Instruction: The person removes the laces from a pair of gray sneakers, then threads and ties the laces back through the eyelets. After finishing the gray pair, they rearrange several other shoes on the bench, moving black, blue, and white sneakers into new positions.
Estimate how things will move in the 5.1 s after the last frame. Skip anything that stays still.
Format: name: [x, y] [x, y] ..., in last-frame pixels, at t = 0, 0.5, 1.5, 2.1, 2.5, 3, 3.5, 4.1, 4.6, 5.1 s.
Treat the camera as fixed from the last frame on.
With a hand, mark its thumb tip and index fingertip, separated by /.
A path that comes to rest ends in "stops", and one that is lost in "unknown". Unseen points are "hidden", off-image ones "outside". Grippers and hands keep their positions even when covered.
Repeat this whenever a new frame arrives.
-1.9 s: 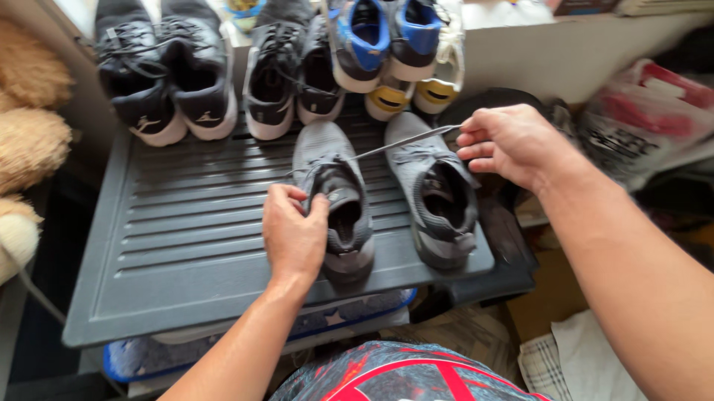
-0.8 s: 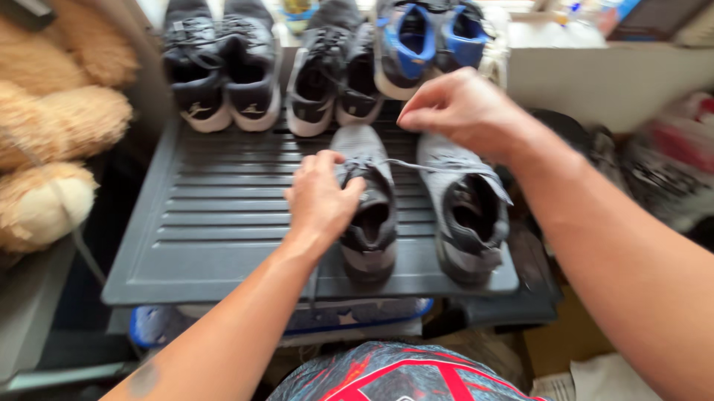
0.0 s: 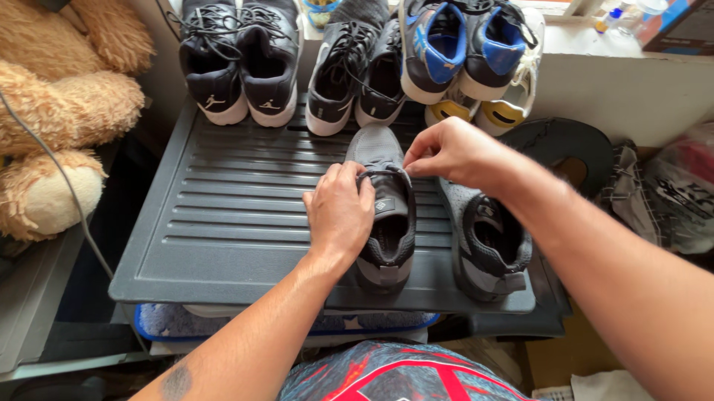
gray shoelace: [390, 169] [404, 171] [397, 170] [456, 177] [462, 192] [411, 174] [361, 181] [363, 180] [359, 180] [357, 191]
left hand: [368, 180]/[362, 175] [381, 179]/[371, 176] [342, 180]/[337, 190] [381, 186]/[362, 169] [376, 183]/[351, 161] [365, 176]/[365, 172] [357, 182]/[361, 181] stops
right hand: [411, 173]/[409, 168] [421, 181]/[416, 169] [469, 167]/[464, 162] [652, 241]/[640, 249] [703, 252]/[695, 267] [490, 103]/[482, 106] [372, 183]/[372, 177] [371, 184]/[372, 182] [367, 181]/[369, 179] [368, 183]/[376, 158]

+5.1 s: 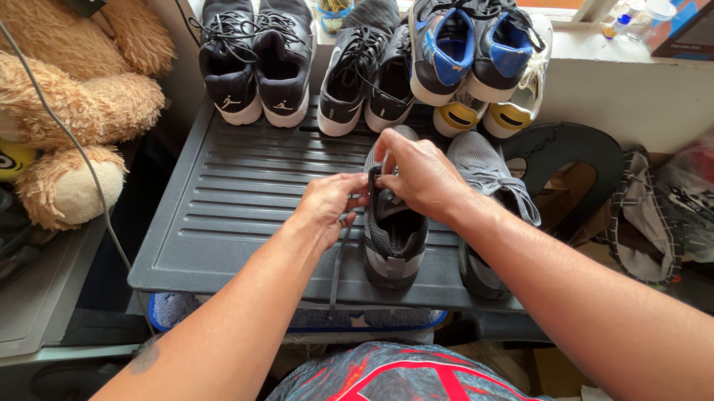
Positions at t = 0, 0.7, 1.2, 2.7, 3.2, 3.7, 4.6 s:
gray shoelace: [366, 189] [315, 182] [338, 205] [376, 179] [382, 180] [343, 171] [330, 178]
left hand: [364, 177]/[368, 179] [133, 224]/[137, 231] [194, 232]/[180, 233] [368, 169]/[360, 170] [381, 180]/[376, 187] [216, 149]/[210, 172] [105, 195]/[113, 197]
right hand: [377, 181]/[384, 156] [410, 188]/[426, 197] [413, 188]/[427, 182] [416, 186]/[424, 181] [416, 186]/[424, 181] stops

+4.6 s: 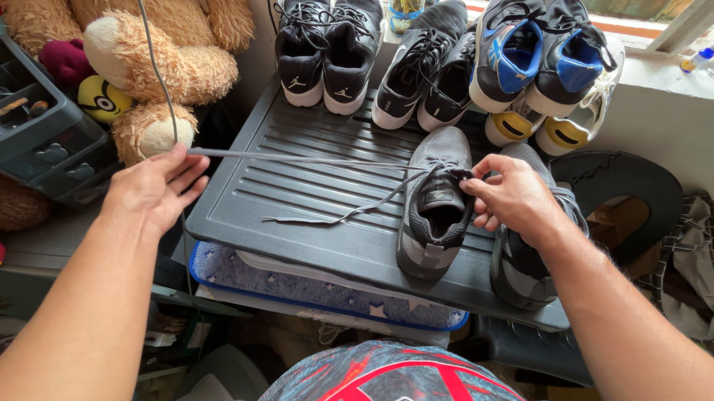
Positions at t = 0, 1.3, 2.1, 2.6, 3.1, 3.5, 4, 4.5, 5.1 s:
gray shoelace: [374, 166] [452, 176] [449, 172] [452, 172] [466, 169] [509, 186] [452, 171] [443, 164] [455, 163]
left hand: [180, 148]/[185, 152] [447, 177]/[443, 175] [449, 175]/[443, 171] [452, 167]/[441, 171] [420, 178]/[402, 179] [413, 174]/[401, 181] [424, 174]/[407, 160] [419, 170]/[411, 163] [421, 166]/[417, 152]
right hand: [463, 182]/[467, 184] [470, 176]/[467, 168] [464, 182]/[477, 168] [464, 172]/[458, 176] [615, 155]/[601, 166] outside [562, 134]/[563, 124] [465, 172]/[468, 173] [530, 161]/[529, 164]

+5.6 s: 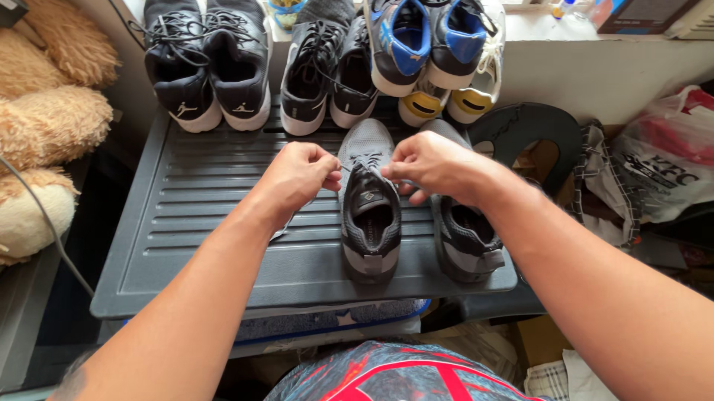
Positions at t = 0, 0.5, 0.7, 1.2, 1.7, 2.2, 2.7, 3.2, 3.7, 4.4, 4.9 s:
gray mesh sneaker: [369, 199] [362, 205] [366, 201] [361, 198] [362, 200] [359, 195] [355, 199] [368, 200] [362, 199] [358, 201] [353, 204]
gray shoelace: [367, 165] [351, 165] [351, 165] [351, 165] [351, 165] [351, 165] [351, 165] [351, 165] [351, 165] [351, 165] [343, 170]
left hand: [337, 162]/[342, 172] [358, 195]/[328, 171] [349, 188]/[334, 182] [330, 191]/[324, 173] [341, 174]/[332, 162] [326, 190]/[330, 161] [354, 203]/[324, 155] [352, 210]/[345, 183] [336, 144]/[326, 144] [334, 164]/[331, 162] [310, 179]/[310, 184]
right hand: [380, 168]/[392, 183] [365, 186]/[386, 160] [383, 173]/[383, 164] [387, 176]/[383, 161] [376, 166]/[373, 158] [388, 184]/[372, 156] [369, 198]/[381, 142] [373, 201]/[372, 180] [359, 139]/[369, 132] [370, 156]/[372, 151] [390, 163]/[394, 171]

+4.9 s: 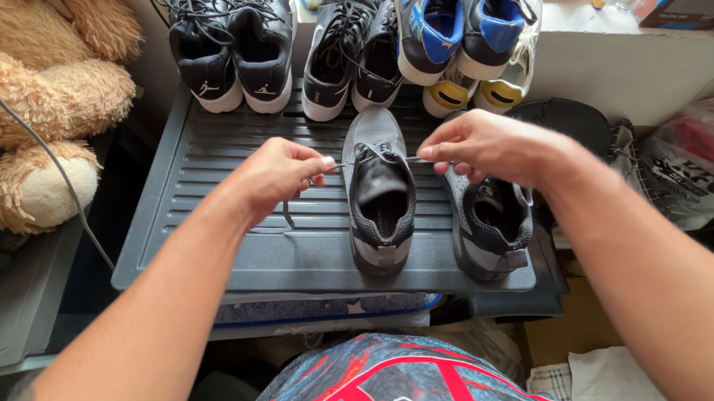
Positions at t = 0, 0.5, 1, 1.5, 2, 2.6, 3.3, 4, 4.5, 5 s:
gray shoelace: [374, 156] [379, 156] [379, 156] [376, 157] [379, 151] [362, 143] [365, 127] [378, 96] [384, 119] [384, 150]
left hand: [337, 163]/[335, 168] [337, 171]/[322, 149] [351, 178]/[347, 176] [314, 158]/[314, 167] [276, 155]/[270, 158] [303, 53]/[298, 48] [372, 63]/[379, 70] [376, 69]/[374, 92] [308, 119]/[308, 127] [283, 163]/[280, 164]
right hand: [421, 151]/[423, 160] [435, 145]/[440, 127] [410, 166]/[405, 149] [440, 159]/[450, 166] [498, 130]/[504, 124] [406, 63]/[394, 56] [389, 71]/[392, 66] [404, 80]/[396, 105] [490, 75]/[488, 107] [521, 145]/[515, 155]

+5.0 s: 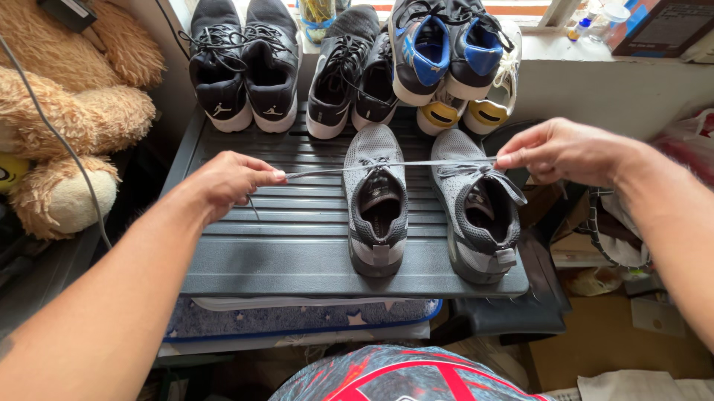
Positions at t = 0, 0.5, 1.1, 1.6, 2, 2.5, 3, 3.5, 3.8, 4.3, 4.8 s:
gray shoelace: [377, 165] [374, 163] [374, 167] [370, 165] [376, 155] [374, 156] [374, 154] [370, 159] [371, 164] [380, 155] [404, 156]
left hand: [286, 178]/[283, 180] [360, 163]/[366, 156] [348, 167]/[343, 178] [335, 134]/[345, 143] [383, 128]/[389, 126] [377, 137]/[369, 139] [366, 129]/[371, 150] [346, 138]/[357, 138] [342, 135]/[343, 148] [358, 125]/[370, 120] [357, 164]/[355, 167]
right hand: [499, 157]/[497, 168] [398, 130]/[398, 143] [407, 163]/[412, 174] [406, 108]/[402, 121] [380, 135]/[373, 136] [376, 151]/[388, 139] [374, 149]/[384, 143] [387, 141]/[389, 137] [395, 153]/[387, 139] [379, 141]/[382, 141] [560, 97]/[557, 117]

